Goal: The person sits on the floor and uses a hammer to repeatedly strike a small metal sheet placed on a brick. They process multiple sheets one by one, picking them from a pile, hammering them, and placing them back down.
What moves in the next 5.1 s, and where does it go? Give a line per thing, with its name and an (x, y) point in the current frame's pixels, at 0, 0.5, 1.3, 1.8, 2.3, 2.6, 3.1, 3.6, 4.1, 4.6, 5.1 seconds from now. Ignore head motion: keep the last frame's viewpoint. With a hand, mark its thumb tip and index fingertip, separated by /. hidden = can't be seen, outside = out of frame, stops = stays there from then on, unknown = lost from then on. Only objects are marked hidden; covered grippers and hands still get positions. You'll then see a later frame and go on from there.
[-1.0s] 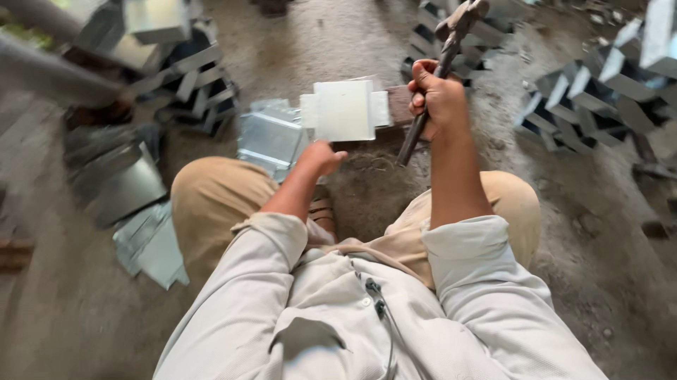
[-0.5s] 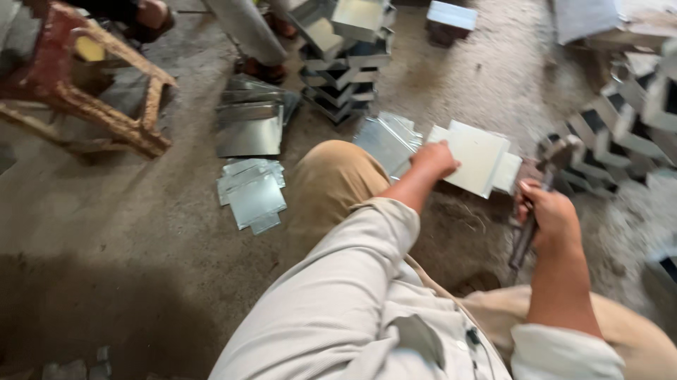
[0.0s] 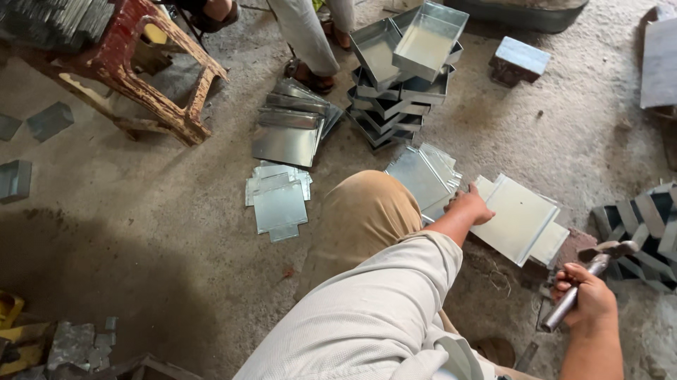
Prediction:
hammer: (587, 274) (561, 261) (572, 219) (645, 302) (643, 272) (537, 238) (535, 245) (531, 246) (580, 255) (629, 288) (660, 270)
flat metal sheet with tabs: (515, 220) (514, 212) (463, 207) (476, 201) (479, 203) (477, 199) (481, 201) (482, 199) (483, 205) (485, 208) (485, 203)
left hand: (492, 213)/(467, 181) (475, 204)/(461, 191) (443, 205)/(422, 190) (451, 198)/(430, 189) (452, 200)/(433, 192) (449, 198)/(432, 191) (452, 197)/(436, 190) (451, 199)/(436, 192) (449, 201)/(436, 193) (451, 201)/(440, 192) (451, 196)/(439, 187)
right hand: (570, 262)/(568, 266) (548, 255)/(545, 256) (568, 239)/(556, 244) (616, 293)/(597, 281) (609, 283)/(586, 270) (544, 249)/(537, 266) (544, 251)/(534, 271) (540, 256)/(535, 274) (558, 266)/(551, 272) (591, 273)/(579, 264) (614, 273)/(600, 264)

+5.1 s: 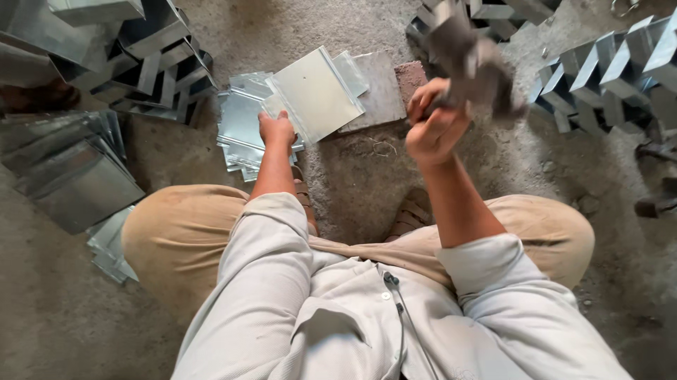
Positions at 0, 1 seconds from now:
hammer: (458, 84) (432, 80)
left hand: (285, 113)/(270, 111) (305, 116)/(276, 112)

